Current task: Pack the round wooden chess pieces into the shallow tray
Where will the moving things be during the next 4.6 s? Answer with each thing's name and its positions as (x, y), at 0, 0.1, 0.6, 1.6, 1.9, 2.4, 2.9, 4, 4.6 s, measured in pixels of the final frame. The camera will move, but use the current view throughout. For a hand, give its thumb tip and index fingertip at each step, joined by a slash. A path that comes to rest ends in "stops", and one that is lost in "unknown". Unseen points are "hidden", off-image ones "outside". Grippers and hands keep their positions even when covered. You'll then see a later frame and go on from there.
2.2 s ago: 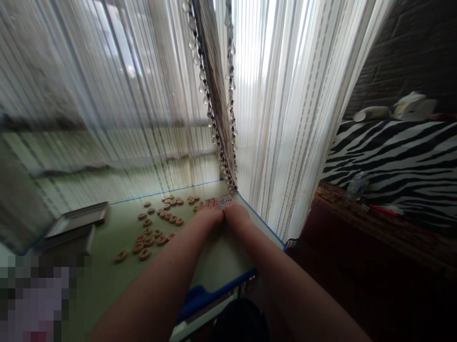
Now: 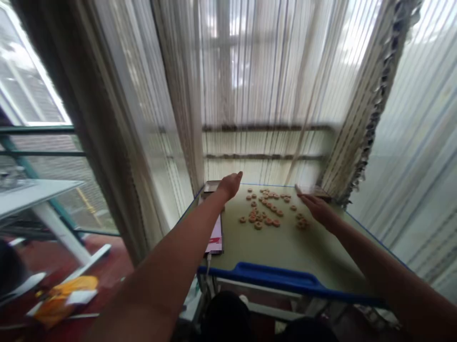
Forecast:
shallow white cardboard tray: (207, 197) (207, 197) (212, 203) (276, 257) (290, 260) (297, 237) stops
left hand: (242, 173)/(241, 182) (216, 177)/(218, 185) (198, 197)/(203, 200) (254, 235)/(253, 229) (266, 224)/(259, 222) (267, 200)/(264, 197) (266, 209)/(268, 209) (268, 208)/(260, 214) (270, 209)/(268, 213)
right hand: (302, 198)/(295, 196) (272, 196)/(267, 196) (220, 202)/(218, 202) (294, 247)/(287, 242) (309, 246)/(301, 240) (289, 220)/(285, 210) (294, 220)/(287, 217) (296, 219)/(290, 215) (294, 219)/(292, 217)

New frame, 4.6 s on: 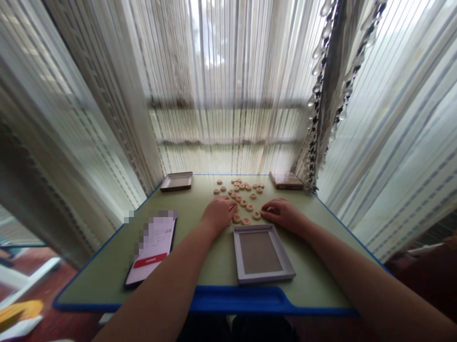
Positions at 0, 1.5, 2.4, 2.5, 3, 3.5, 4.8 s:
left hand: (237, 204)/(235, 208) (234, 209)/(237, 209) (219, 203)/(223, 203) (219, 202)/(223, 203) (217, 197)/(221, 191) (215, 197)/(216, 185) (215, 197)/(220, 195)
right hand: (263, 213)/(262, 210) (264, 212)/(260, 210) (261, 214)/(254, 213) (261, 213)/(255, 212) (262, 211)/(257, 208) (260, 227)/(252, 219) (267, 226)/(257, 226)

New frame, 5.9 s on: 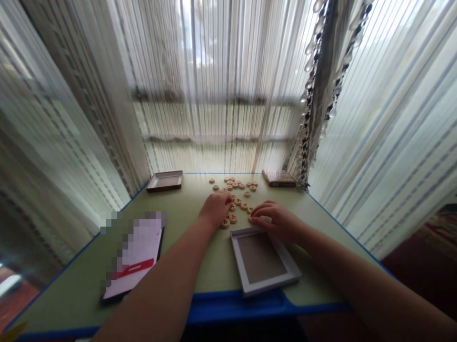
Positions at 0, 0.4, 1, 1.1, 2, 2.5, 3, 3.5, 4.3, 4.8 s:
round wooden chess piece: hidden hidden hidden hidden hidden (260, 211) (260, 210) (246, 233) (243, 229) (241, 226)
left hand: (231, 203)/(232, 204) (232, 201)/(235, 202) (234, 208)/(234, 209) (233, 210)/(232, 214) (245, 229)/(241, 230) (241, 226)/(237, 228) (239, 226)/(236, 228) (240, 226)/(241, 227) (239, 219)/(236, 223) (238, 219)/(237, 222)
right hand: (254, 221)/(250, 223) (254, 226)/(246, 223) (256, 221)/(252, 224) (256, 222)/(251, 225) (259, 215)/(259, 213) (260, 217)/(264, 215) (260, 217)/(260, 216) (248, 241)/(249, 237) (246, 234)/(245, 228) (242, 230)/(245, 223)

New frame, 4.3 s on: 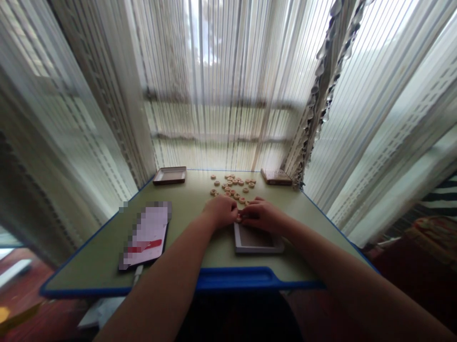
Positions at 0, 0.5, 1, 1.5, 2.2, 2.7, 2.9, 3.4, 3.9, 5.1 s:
round wooden chess piece: hidden hidden hidden (237, 192) (242, 197) (244, 214) (245, 216) (244, 220) (238, 223) (235, 224)
left hand: (236, 210)/(233, 214) (236, 209)/(234, 213) (222, 196)/(220, 200) (227, 195)/(225, 201) (232, 201)/(233, 202) (238, 213)/(234, 213) (238, 214)/(236, 214) (237, 211)/(236, 212) (233, 207)/(231, 211) (229, 197)/(232, 197)
right hand: (242, 222)/(241, 218) (239, 218)/(242, 214) (242, 200)/(241, 199) (237, 193)/(236, 195) (243, 198)/(242, 195) (246, 217)/(246, 213) (248, 219)/(245, 216) (247, 222)/(247, 220) (240, 226)/(241, 221) (249, 209)/(246, 210)

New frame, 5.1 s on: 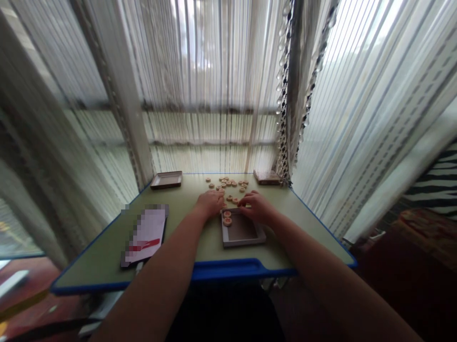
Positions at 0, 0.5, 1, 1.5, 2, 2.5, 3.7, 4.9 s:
round wooden chess piece: hidden hidden hidden hidden (237, 198) (238, 197) (235, 196) (228, 207)
left hand: (222, 197)/(226, 197) (229, 196)/(226, 202) (227, 189)/(228, 194) (226, 193)/(231, 191) (237, 200)/(234, 186) (239, 204)/(238, 190) (235, 201)/(238, 196) (222, 196)/(226, 196)
right hand: (241, 207)/(238, 208) (241, 206)/(238, 206) (241, 207)/(238, 208) (241, 204)/(238, 204) (240, 200)/(239, 201) (240, 195)/(241, 196) (238, 200)/(237, 197) (228, 215)/(228, 210)

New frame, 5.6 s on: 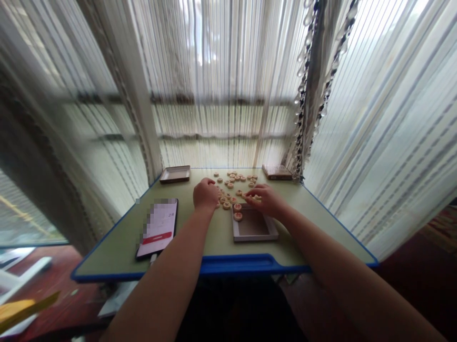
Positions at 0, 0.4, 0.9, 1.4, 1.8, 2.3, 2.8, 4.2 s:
round wooden chess piece: hidden hidden hidden hidden hidden hidden (227, 198) (243, 194)
left hand: (211, 187)/(215, 183) (213, 194)/(218, 189) (217, 198)/(220, 194) unknown
right hand: (245, 199)/(245, 197) (249, 196)/(249, 197) (250, 197)/(249, 198) (258, 192)/(252, 193) (255, 194)/(252, 194) (249, 203)/(247, 200) (251, 203)/(246, 204) (245, 200)/(243, 196)

